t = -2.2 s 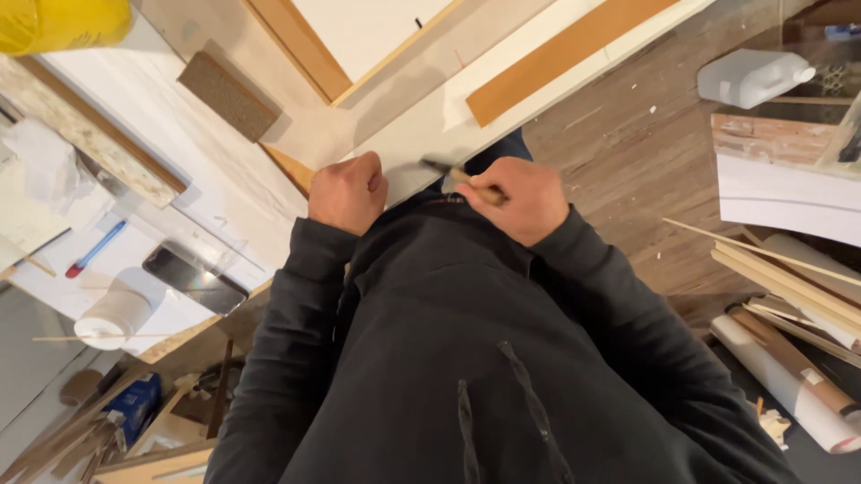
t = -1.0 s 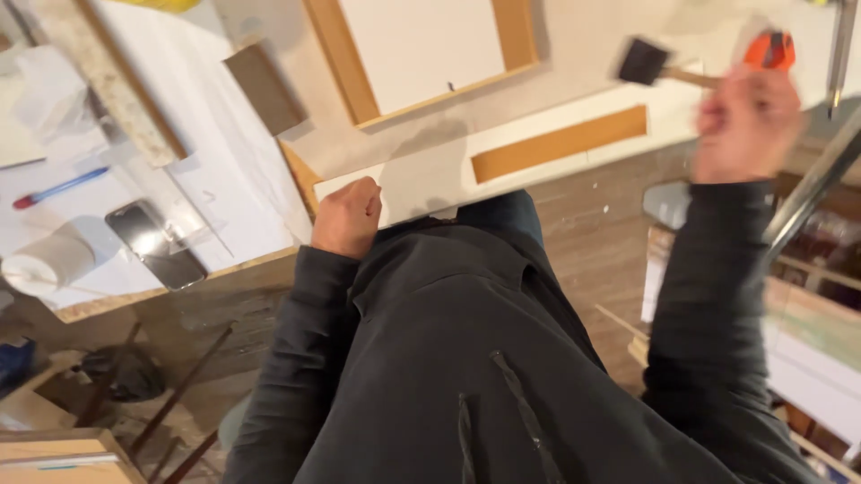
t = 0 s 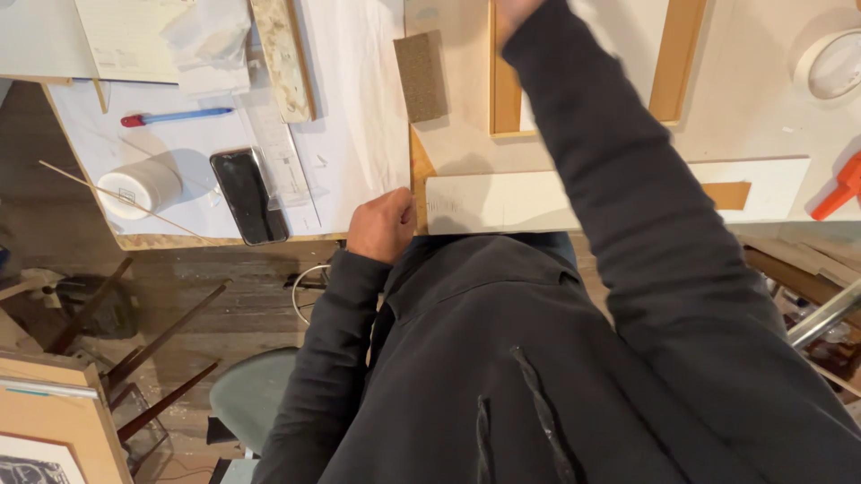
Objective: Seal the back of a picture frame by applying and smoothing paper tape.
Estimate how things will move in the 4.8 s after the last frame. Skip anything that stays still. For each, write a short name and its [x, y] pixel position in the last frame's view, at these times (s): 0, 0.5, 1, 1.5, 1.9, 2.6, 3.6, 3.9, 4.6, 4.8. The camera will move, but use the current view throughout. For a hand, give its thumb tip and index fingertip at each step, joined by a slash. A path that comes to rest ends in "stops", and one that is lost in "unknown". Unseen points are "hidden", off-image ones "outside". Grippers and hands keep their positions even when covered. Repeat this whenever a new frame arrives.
strip of brown paper tape: [724, 195] [724, 195] [829, 262] [789, 280] [736, 292] [720, 314] [569, 167] [568, 161] [567, 158] [561, 156]
left hand: [410, 208]/[400, 216] [487, 199]/[487, 193] [543, 212]/[552, 206] [547, 210]/[549, 205] [543, 217]/[548, 210] [546, 204]/[546, 199] [455, 117]/[448, 121] [453, 118]/[447, 121] [455, 120]/[441, 122] [455, 119]/[433, 119]

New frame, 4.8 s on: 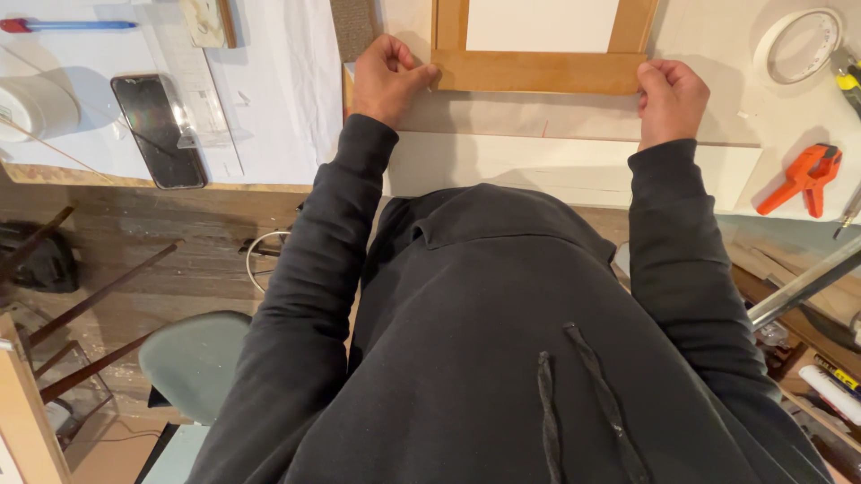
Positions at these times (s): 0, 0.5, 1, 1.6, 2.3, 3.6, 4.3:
strip of brown paper tape: [537, 71] [537, 69] [536, 67] [540, 68] [536, 65] [550, 61] [550, 60]
left hand: [433, 71]/[409, 68] [435, 79]/[428, 62] [435, 81]/[427, 60] [523, 148]/[516, 73] [519, 149]/[506, 80] [513, 148]/[503, 84] [497, 142]/[483, 78]

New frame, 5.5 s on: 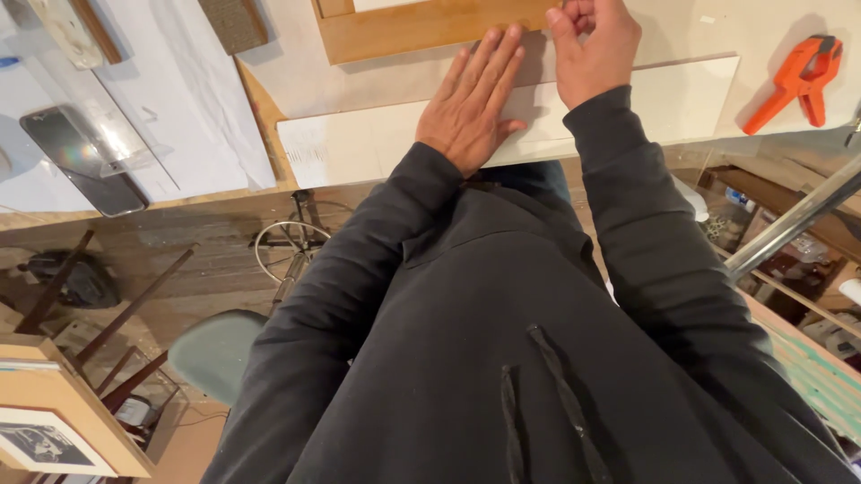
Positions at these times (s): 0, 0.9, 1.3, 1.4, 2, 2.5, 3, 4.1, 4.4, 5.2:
small wooden block with gray-brown pad: [234, 23] [234, 23] [234, 23] [234, 23] [234, 23] [234, 23] [234, 23] [234, 23] [229, 3] [491, 51]
left hand: [525, 127]/[518, 45] [534, 118]/[529, 38] [593, 122]/[596, 42] [609, 136]/[611, 82] [579, 139]/[556, 159] [582, 131]/[558, 154] [574, 133]/[550, 154] [291, 79]/[272, 87] [235, 5]/outside outside
right hand: [554, 9]/[570, 14] [575, 4]/[596, 13] outside [616, 2]/[653, 2] outside outside [602, 33]/[655, 7] outside [439, 53]/[457, 95] [469, 75]/[484, 17]

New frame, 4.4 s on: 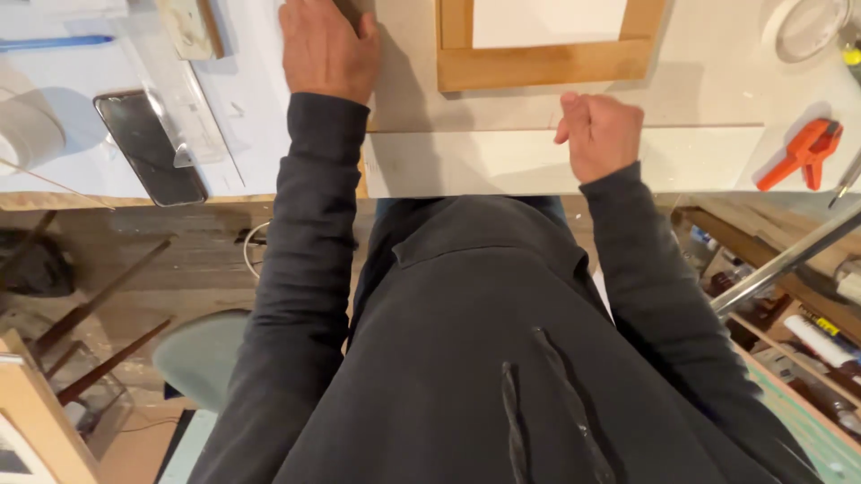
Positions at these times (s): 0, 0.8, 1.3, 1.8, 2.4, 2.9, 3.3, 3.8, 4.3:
small wooden block with gray-brown pad: [350, 13] [585, 91] [527, 101] [477, 101] [437, 102] [495, 98] [576, 92] [588, 85] [589, 81]
left hand: [370, 19]/outside outside/[367, 8] outside outside outside outside outside outside outside
right hand: [566, 91]/[566, 128] [569, 111]/[604, 63] [504, 108]/[539, 67] [452, 115]/[482, 73] [412, 111]/[449, 63] [507, 105]/[538, 66] [559, 104]/[592, 66] [572, 107]/[600, 67] [573, 103]/[606, 64]

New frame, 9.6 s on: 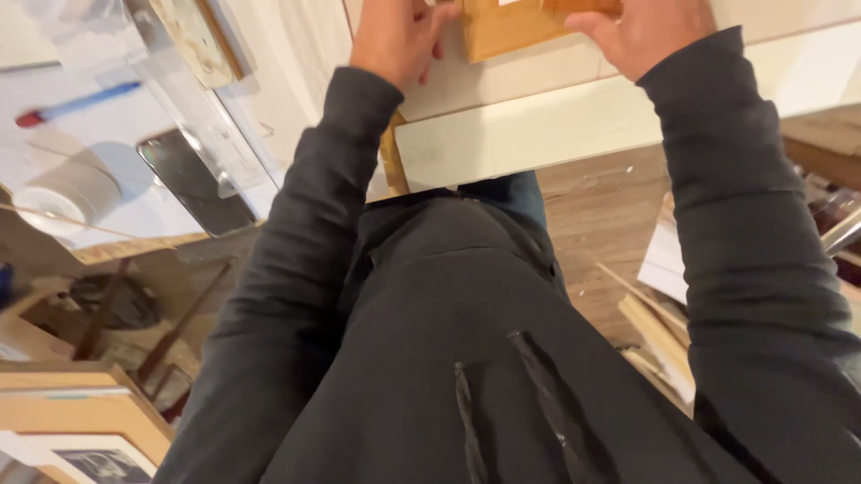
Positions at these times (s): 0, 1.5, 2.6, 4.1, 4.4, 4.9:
small wooden block with gray-brown pad: [576, 8] [541, 28] [524, 28] outside outside outside
left hand: [445, 16]/[437, 43] [485, 62]/[451, 64] [473, 67]/[482, 12] [656, 34]/outside [660, 33]/outside [658, 31]/outside
right hand: [588, 22]/[620, 8] [543, 59]/[540, 8] [533, 64]/[537, 12] [681, 47]/outside [704, 21]/outside outside

